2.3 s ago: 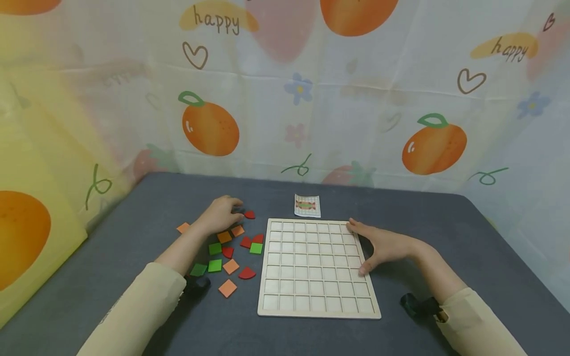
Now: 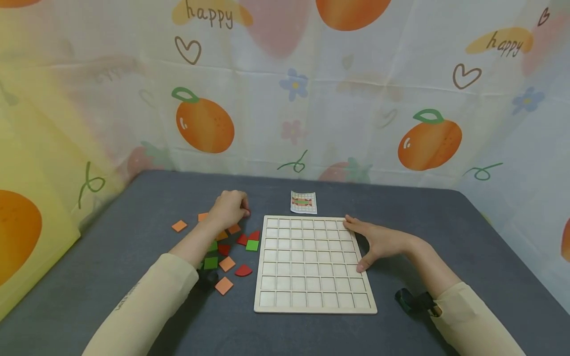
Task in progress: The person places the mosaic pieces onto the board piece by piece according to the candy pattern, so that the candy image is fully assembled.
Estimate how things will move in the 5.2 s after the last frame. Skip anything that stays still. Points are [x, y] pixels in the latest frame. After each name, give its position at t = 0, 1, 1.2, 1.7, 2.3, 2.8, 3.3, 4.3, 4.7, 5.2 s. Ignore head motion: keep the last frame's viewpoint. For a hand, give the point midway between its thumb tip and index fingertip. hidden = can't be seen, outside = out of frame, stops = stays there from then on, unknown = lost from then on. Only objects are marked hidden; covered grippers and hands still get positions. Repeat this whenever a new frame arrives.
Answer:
red quarter-circle mosaic tile: [247, 214] [271, 223] [272, 233] [271, 242] stops
left hand: [244, 211] [268, 219] [268, 228] [268, 237] [268, 241] [268, 242] [263, 228] [232, 224] stops

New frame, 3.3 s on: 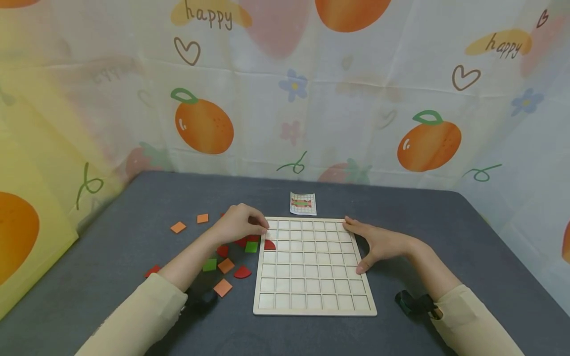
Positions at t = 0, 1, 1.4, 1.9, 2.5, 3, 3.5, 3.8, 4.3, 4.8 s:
orange square mosaic tile: [233, 229] [233, 229] [234, 228] [234, 229] [235, 226] [253, 235] [262, 248] [267, 252] stops
left hand: [263, 230] [231, 226] [232, 228] [232, 228] [234, 221] [250, 230] [260, 243] [264, 248] [267, 252] [268, 253]

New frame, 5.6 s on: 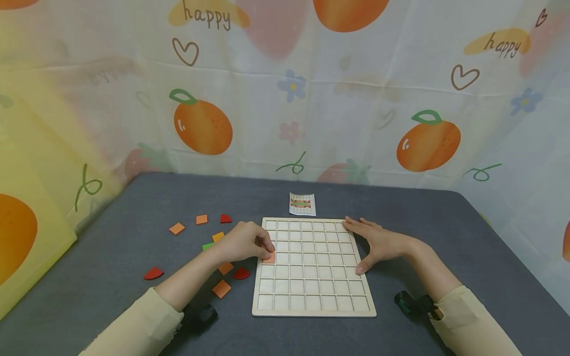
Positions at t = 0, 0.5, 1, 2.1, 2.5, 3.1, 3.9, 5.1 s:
red quarter-circle mosaic tile: [240, 242] [240, 242] [240, 242] [241, 242] [240, 242] [241, 242] [251, 237] [268, 269]
left hand: [266, 255] [265, 254] [243, 229] [238, 240] [237, 242] [238, 238] [247, 237] [268, 268]

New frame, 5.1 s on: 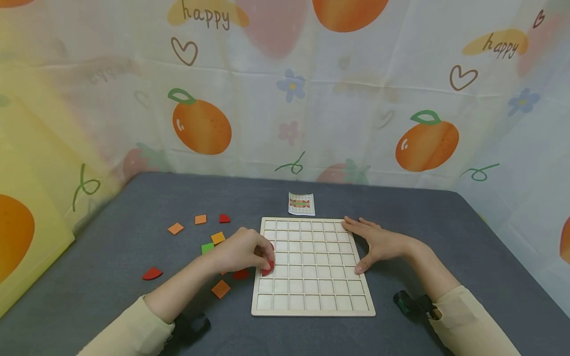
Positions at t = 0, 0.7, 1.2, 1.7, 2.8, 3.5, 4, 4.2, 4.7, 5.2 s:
left hand: [267, 268] [266, 269] [263, 269] [261, 268] [265, 271] [265, 270] [240, 226] [221, 211] [195, 210] [211, 214]

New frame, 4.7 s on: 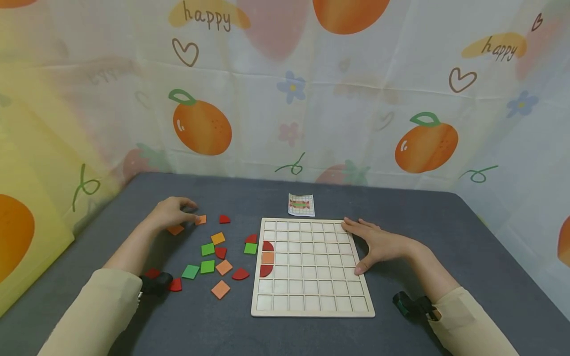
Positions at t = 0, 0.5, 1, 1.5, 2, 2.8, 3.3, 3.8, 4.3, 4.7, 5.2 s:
red quarter-circle mosaic tile: [224, 220] [224, 220] [225, 219] [221, 220] [218, 222] [252, 234] [273, 262] [281, 270] stops
left hand: [195, 211] [211, 214] [222, 220] [220, 221] [216, 224] [248, 234] [268, 262] [275, 269] stops

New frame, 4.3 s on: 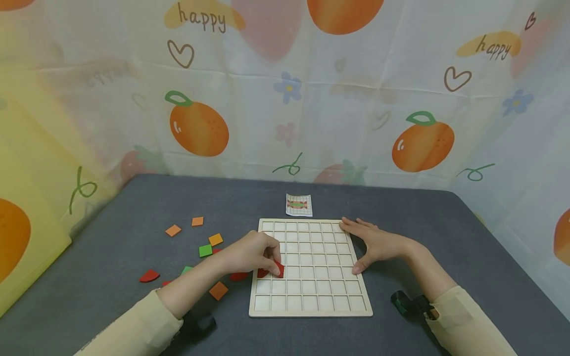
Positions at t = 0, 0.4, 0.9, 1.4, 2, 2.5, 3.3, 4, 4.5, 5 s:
red quarter-circle mosaic tile: [238, 276] [238, 276] [238, 276] [238, 276] [238, 276] [239, 275] [239, 274] [243, 267] [260, 245] [271, 238]
left hand: [275, 269] [275, 272] [276, 269] [258, 245] [236, 258] [234, 274] [233, 275] [240, 267] [257, 246] [271, 236]

